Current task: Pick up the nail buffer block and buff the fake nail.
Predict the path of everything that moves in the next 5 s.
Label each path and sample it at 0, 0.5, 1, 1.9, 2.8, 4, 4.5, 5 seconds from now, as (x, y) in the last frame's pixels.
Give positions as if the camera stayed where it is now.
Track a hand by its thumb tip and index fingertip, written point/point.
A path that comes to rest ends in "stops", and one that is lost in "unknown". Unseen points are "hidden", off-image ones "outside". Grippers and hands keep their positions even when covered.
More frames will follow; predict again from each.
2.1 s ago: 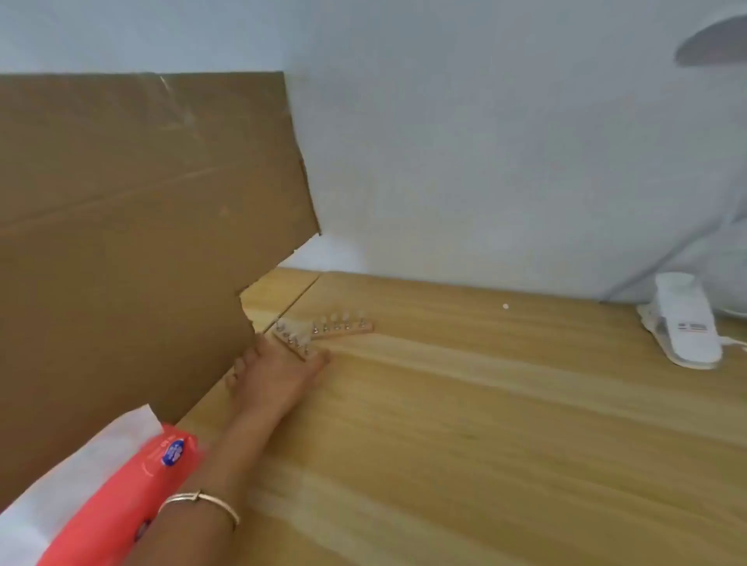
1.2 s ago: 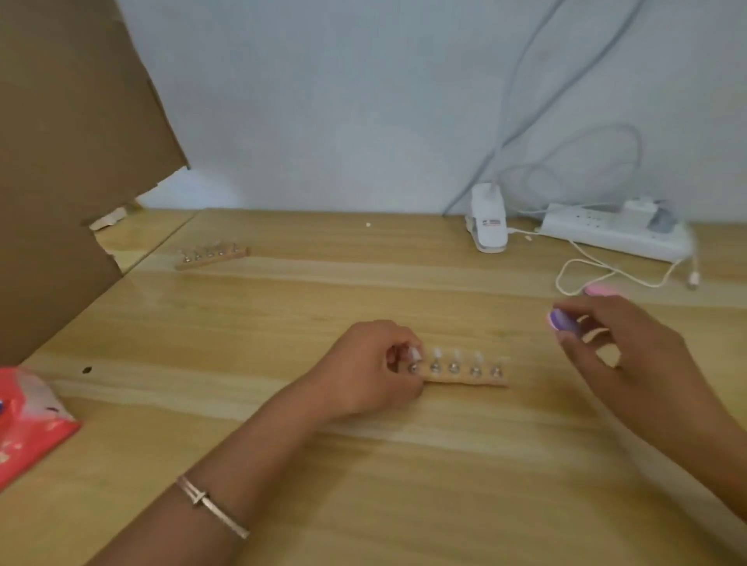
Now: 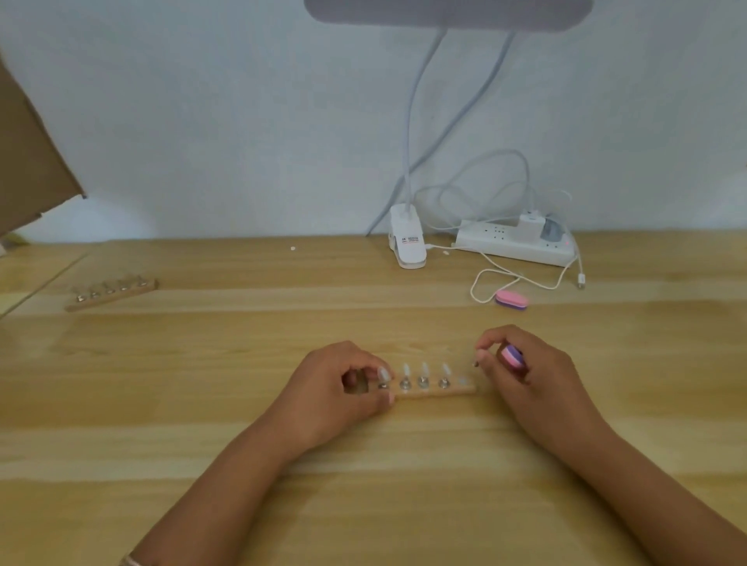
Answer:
pink and purple nail buffer block: (514, 357) (512, 387) (502, 366) (449, 394) (470, 374) (434, 423) (469, 386) (439, 408)
clear fake nail on metal peg: (479, 361) (446, 374) (456, 391) hidden (444, 395) hidden (433, 401) (433, 400)
left hand: (392, 397)/(393, 377) (442, 382)/(455, 379) (448, 400)/(454, 401) (441, 400)/(456, 395) (435, 403)/(443, 394) (434, 406)/(459, 414) (427, 404)/(438, 430) (443, 415)/(451, 413)
right hand: (478, 355)/(477, 356) (445, 380)/(443, 358) (495, 377)/(495, 355) (471, 395)/(450, 370) (486, 382)/(473, 355) (468, 402)/(433, 396) (495, 384)/(466, 367) (465, 405)/(442, 383)

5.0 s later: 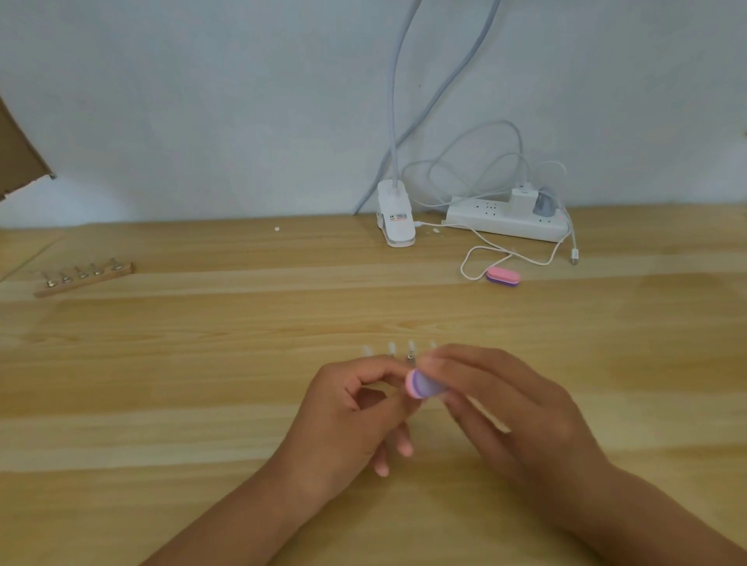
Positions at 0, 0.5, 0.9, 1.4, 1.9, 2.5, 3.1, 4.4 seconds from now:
pink and purple nail buffer block: (424, 383) (442, 359) (448, 352) (413, 399) (446, 362) (450, 357) (430, 398) (427, 396)
clear fake nail on metal peg: (418, 375) (419, 375) (421, 383) (423, 387) (426, 390) (421, 370) hidden hidden
left hand: (427, 389)/(436, 388) (418, 388)/(424, 379) (422, 393)/(426, 387) (420, 396)/(429, 384) (422, 393)/(430, 385) (426, 378)/(425, 378) (438, 390)/(443, 395) (418, 389)/(425, 417)
right hand: (451, 379)/(426, 357) (467, 362)/(443, 344) (471, 359)/(449, 337) (442, 385)/(410, 377) (478, 365)/(446, 344) (476, 359)/(454, 335) (460, 387)/(427, 377) (453, 384)/(427, 377)

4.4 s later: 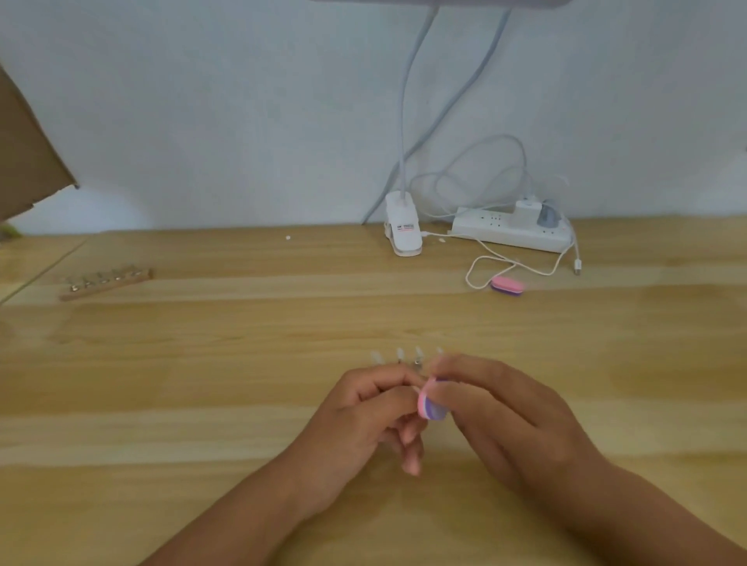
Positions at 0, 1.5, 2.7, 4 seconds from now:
pink and purple nail buffer block: (433, 400) (431, 399) (440, 373) (458, 359)
left hand: (425, 393)/(431, 420) (434, 382)/(448, 407) (427, 374)/(437, 398) (428, 403)/(433, 392)
right hand: (458, 389)/(434, 382) (458, 382)/(434, 371) (466, 363)/(434, 349) (475, 365)/(455, 344)

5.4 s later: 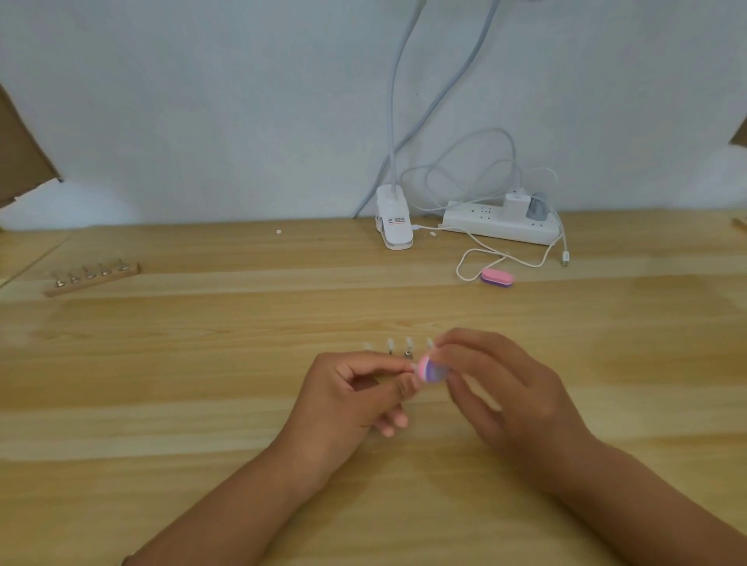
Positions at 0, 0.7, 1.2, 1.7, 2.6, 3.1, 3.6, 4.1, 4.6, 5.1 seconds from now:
pink and purple nail buffer block: (432, 369) (419, 390) (431, 372) (416, 379) (418, 389) (428, 370) (414, 398) (443, 358) (426, 377) (426, 377)
right hand: (459, 362)/(434, 350) (448, 373)/(423, 366) (464, 360)/(432, 354) (451, 374)/(419, 358) (449, 368)/(422, 364) (459, 361)/(429, 351) (442, 380)/(413, 374) (469, 358)/(444, 339) (452, 370)/(426, 355) (452, 368)/(428, 353)

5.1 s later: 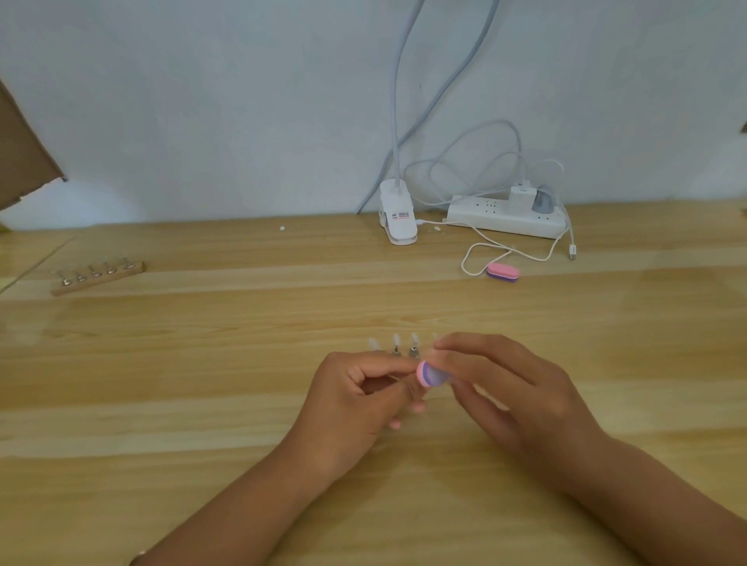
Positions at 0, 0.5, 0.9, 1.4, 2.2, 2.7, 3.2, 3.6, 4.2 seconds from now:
pink and purple nail buffer block: (432, 373) (435, 357) (431, 367) (413, 396) (441, 361) (420, 389) (451, 349) (457, 352) (458, 352)
clear fake nail on metal peg: (422, 366) (420, 367) hidden hidden (421, 368) (423, 366) (426, 363) (438, 374) (428, 366)
left hand: (433, 376)/(440, 366) (421, 374)/(430, 361) (431, 383)/(438, 370) (432, 385)/(431, 371) (423, 376)/(428, 363) (427, 379)/(427, 361) (423, 371)/(430, 360) (436, 380)/(450, 376) (417, 366)/(436, 386)
right hand: (458, 364)/(434, 349) (461, 358)/(437, 338) (465, 364)/(430, 348) (443, 383)/(409, 375) (467, 357)/(441, 337) (447, 375)/(422, 356) (471, 349)/(451, 329) (477, 347)/(457, 328) (485, 343)/(461, 331)

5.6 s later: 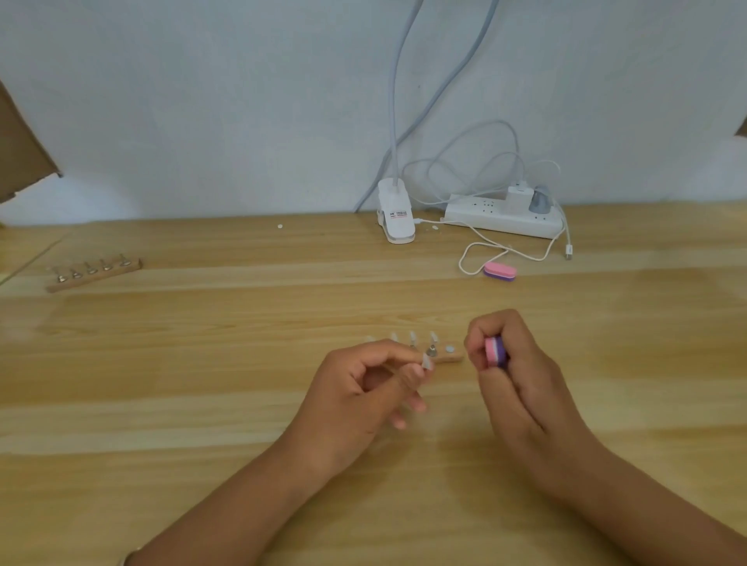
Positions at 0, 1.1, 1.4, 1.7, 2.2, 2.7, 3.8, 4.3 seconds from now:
wooden nail display stand: (439, 357) (439, 357) (415, 359) (416, 359) (414, 361) (414, 360) hidden (439, 364)
pink and purple nail buffer block: (495, 350) (512, 335) (508, 336) (505, 340) (498, 348) (498, 347) (507, 380) (494, 349)
clear fake nail on metal peg: (426, 362) (470, 334) (464, 334) (456, 339) (454, 341) (452, 341) hidden (455, 347)
clear fake nail on metal peg: (433, 344) (433, 344) (433, 344) (433, 344) (433, 344) (433, 344) (439, 360) (427, 374)
left hand: (421, 371)/(432, 371) (388, 348)/(372, 308) (379, 358)/(383, 350) (379, 357)/(384, 348) (379, 358)/(386, 351) (379, 360)/(384, 351) (437, 380)/(439, 359) (427, 380)/(435, 389)
right hand: (480, 368)/(468, 362) (471, 333)/(469, 331) (468, 334)/(465, 330) (464, 338)/(461, 333) (457, 350)/(454, 343) (453, 344)/(452, 340) (443, 377)/(435, 356) (489, 358)/(466, 334)

